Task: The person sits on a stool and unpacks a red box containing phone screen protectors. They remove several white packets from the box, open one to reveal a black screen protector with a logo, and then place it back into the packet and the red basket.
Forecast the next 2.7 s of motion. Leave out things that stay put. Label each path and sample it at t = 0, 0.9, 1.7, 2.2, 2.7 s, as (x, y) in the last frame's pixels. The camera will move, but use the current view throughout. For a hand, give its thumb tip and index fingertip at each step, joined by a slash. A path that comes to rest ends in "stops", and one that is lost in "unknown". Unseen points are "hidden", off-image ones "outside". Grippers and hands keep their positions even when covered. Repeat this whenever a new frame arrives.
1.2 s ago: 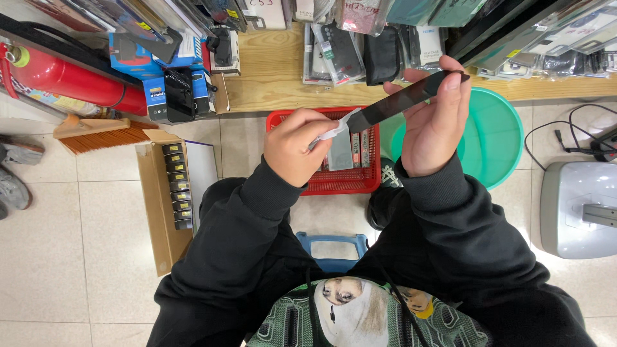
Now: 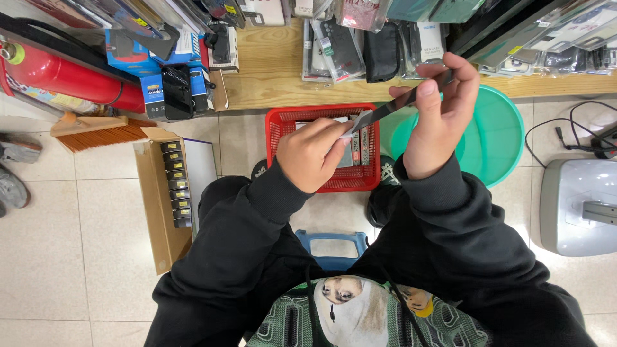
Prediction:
white paper packet with handwriting: (353, 127) (330, 156) (332, 145) (328, 150) (305, 133)
left hand: (344, 135)/(351, 123) (320, 112)/(330, 120) (347, 127)/(338, 125) (339, 126)/(333, 122) (301, 100)/(293, 99)
right hand: (428, 83)/(444, 61) (345, 137)/(347, 104) (346, 124)/(349, 109) (336, 137)/(339, 125) (306, 177)/(308, 183)

